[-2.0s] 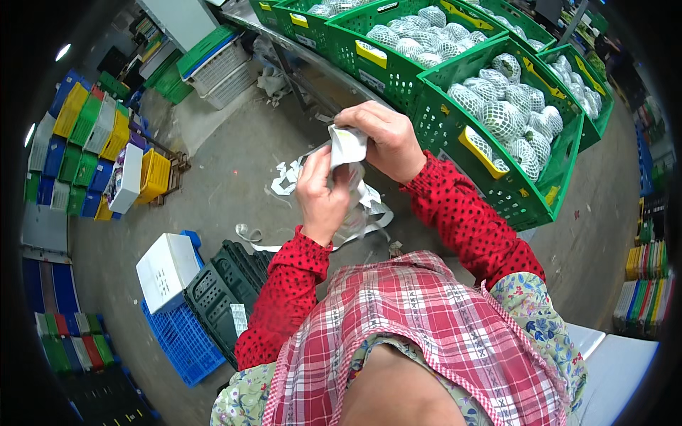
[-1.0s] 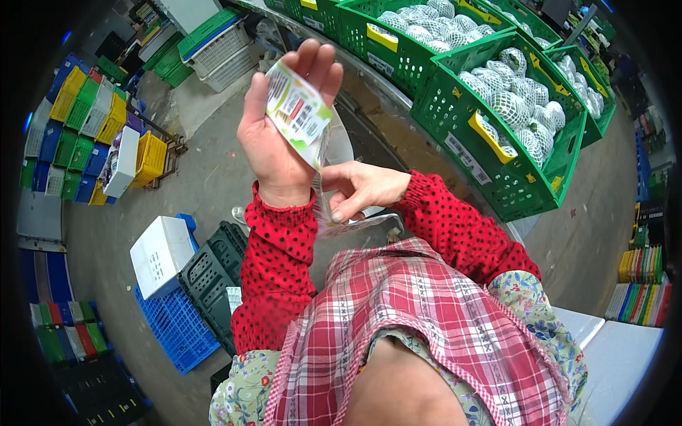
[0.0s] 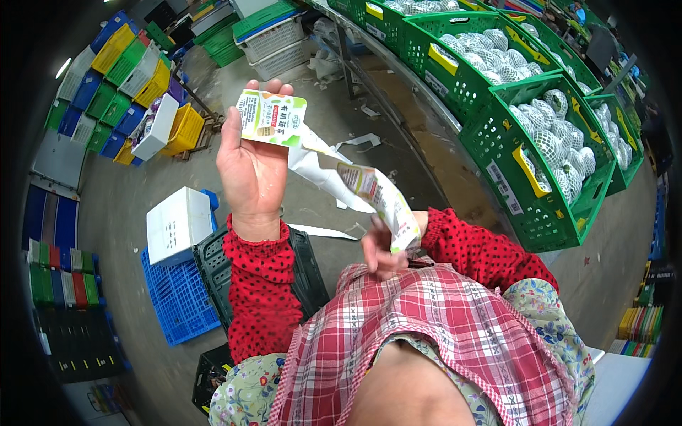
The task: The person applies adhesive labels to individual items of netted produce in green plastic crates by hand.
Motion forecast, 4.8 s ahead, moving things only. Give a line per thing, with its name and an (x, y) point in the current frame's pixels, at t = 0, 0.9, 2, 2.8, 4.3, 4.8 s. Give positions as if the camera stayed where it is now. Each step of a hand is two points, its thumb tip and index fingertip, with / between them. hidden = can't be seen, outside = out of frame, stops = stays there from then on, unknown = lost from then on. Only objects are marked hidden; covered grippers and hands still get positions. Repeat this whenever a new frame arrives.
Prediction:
long strip of adhesive labels: (320, 160) (309, 112) (372, 146) (415, 38) (529, 134) (533, 146)
left hand: (230, 110)/(256, 83) (170, 165)/(183, 141) (338, 163)/(339, 161) (419, 46)/(424, 56) (516, 150)/(516, 155) (515, 156)/(521, 157)
right hand: (379, 227)/(371, 267) (437, 97)/(431, 82) (407, 142)/(407, 123) (377, 138)/(372, 118) (530, 152)/(540, 128) (554, 143)/(554, 134)

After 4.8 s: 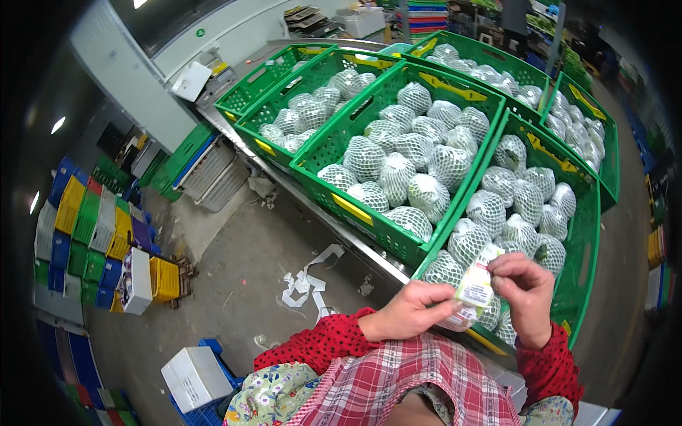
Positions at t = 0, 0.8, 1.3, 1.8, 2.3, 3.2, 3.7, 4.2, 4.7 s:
long strip of adhesive labels: (472, 293) (475, 306) (451, 280) (457, 271) (453, 275) (457, 275) (471, 302) (485, 305) (487, 303)
white and green produce label: hidden hidden hidden (559, 283) (552, 287) (546, 289) stops
left hand: (452, 309)/(461, 302) (454, 311)/(461, 306) (454, 256)/(455, 251) (459, 252)/(460, 252) (453, 255)/(454, 254) (457, 258)/(458, 256) (474, 282)/(471, 280) (479, 295)/(478, 288) (486, 294)/(487, 288)
right hand: (496, 284)/(495, 275) (504, 286)/(497, 283) (454, 319)/(466, 288) (560, 280)/(563, 283) (555, 287)/(558, 283) (552, 271)/(555, 257) (491, 298)/(493, 280) (501, 290)/(507, 282) (504, 289)/(501, 274)

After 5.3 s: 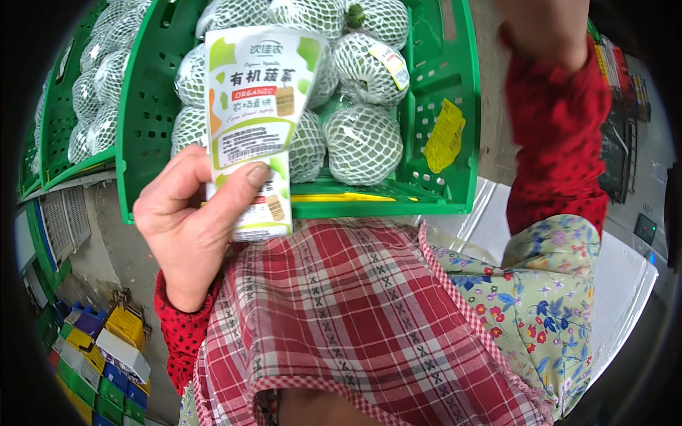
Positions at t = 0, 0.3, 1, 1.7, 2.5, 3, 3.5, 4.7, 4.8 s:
long strip of adhesive labels: (253, 160) (66, 253) (152, 237) (229, 213) (146, 273) (132, 194) (155, 233) (158, 226) (210, 192)
white and green produce label: hidden hidden hidden hidden (295, 154) (300, 177) stops
left hand: (254, 173)/(245, 150) (46, 245)/(47, 231) (167, 264)/(157, 248) (234, 207)/(216, 201) (114, 275)/(102, 269) (85, 181)/(87, 179) (146, 213)/(135, 204) (168, 245)/(169, 233) (203, 218)/(200, 215)
right hand: outside (389, 158)/(379, 139) (385, 152)/(379, 142) (230, 166)/(213, 156) (318, 161)/(313, 153) (177, 178)/(178, 133) (155, 187)/(126, 194) (237, 134)/(229, 115) (218, 136)/(205, 106)

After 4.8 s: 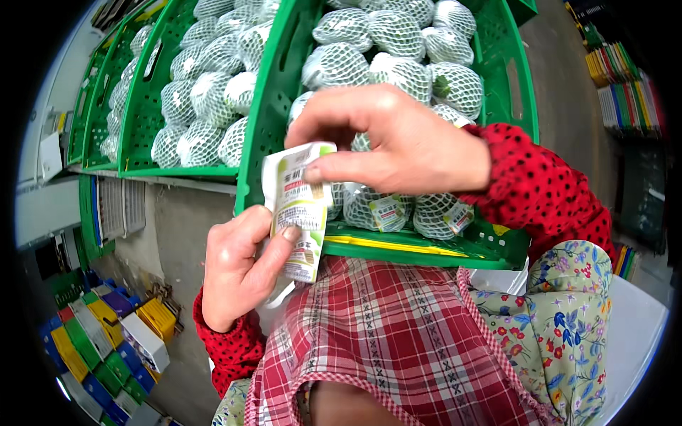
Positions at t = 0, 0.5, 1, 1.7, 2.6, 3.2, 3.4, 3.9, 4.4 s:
long strip of adhesive labels: (298, 215) (304, 209) (270, 203) (311, 211) (314, 203) (306, 202) (319, 232) (334, 195) (315, 186)
white and green produce label: hidden (338, 37) (396, 136) hidden (393, 127) stops
left hand: (286, 234)/(283, 231) (309, 228)/(302, 220) (279, 219)/(277, 203) (311, 214)/(307, 197) (313, 225)/(302, 221) (301, 207)/(289, 192) (321, 216)/(311, 207) (326, 222)/(314, 222) (312, 209)/(309, 198)
right hand: (315, 175)/(305, 149) (364, 36)/(363, 26) (392, 126)/(395, 103) (336, 183)/(330, 156) (412, 94)/(393, 60) (333, 158)/(321, 129) (343, 168)/(336, 155) (460, 96)/(460, 75) (390, 72)/(376, 46)

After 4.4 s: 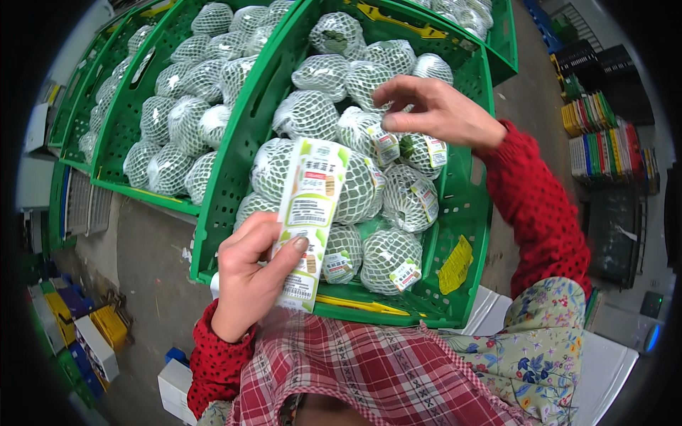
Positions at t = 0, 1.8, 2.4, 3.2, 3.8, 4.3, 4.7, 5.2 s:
long strip of adhesive labels: (307, 224) hidden (227, 202) (232, 198) (231, 236) (205, 208) (223, 200) (228, 192)
white and green produce label: hidden hidden hidden hidden hidden (358, 24) (334, 119) (331, 125)
right hand: (386, 127)/(376, 99) (315, 179)/(316, 145) (269, 171)/(267, 140) (274, 181)/(261, 158) (269, 195)/(260, 172) (374, 31)/(370, 21) (332, 120)/(335, 98) (324, 130)/(320, 100)

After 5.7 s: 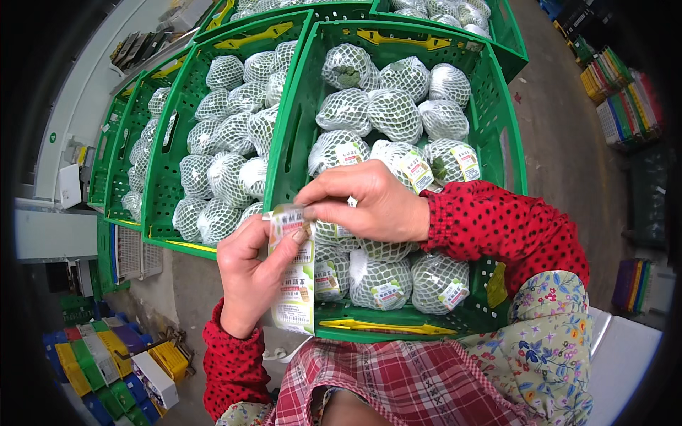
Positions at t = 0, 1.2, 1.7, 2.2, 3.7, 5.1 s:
long strip of adhesive labels: (292, 272) (309, 251) (331, 231) (315, 227) (332, 231) (334, 255)
left hand: (298, 241)/(291, 232) (306, 220)/(305, 215) (340, 223)/(332, 224) (322, 208)/(324, 205) (338, 218)/(334, 213) (343, 228)/(330, 227)
right hand: (314, 210)/(303, 196) (333, 197)/(326, 183) (404, 101)/(409, 90) (376, 125)/(381, 103) (432, 109)/(450, 105) (376, 167)/(368, 157)

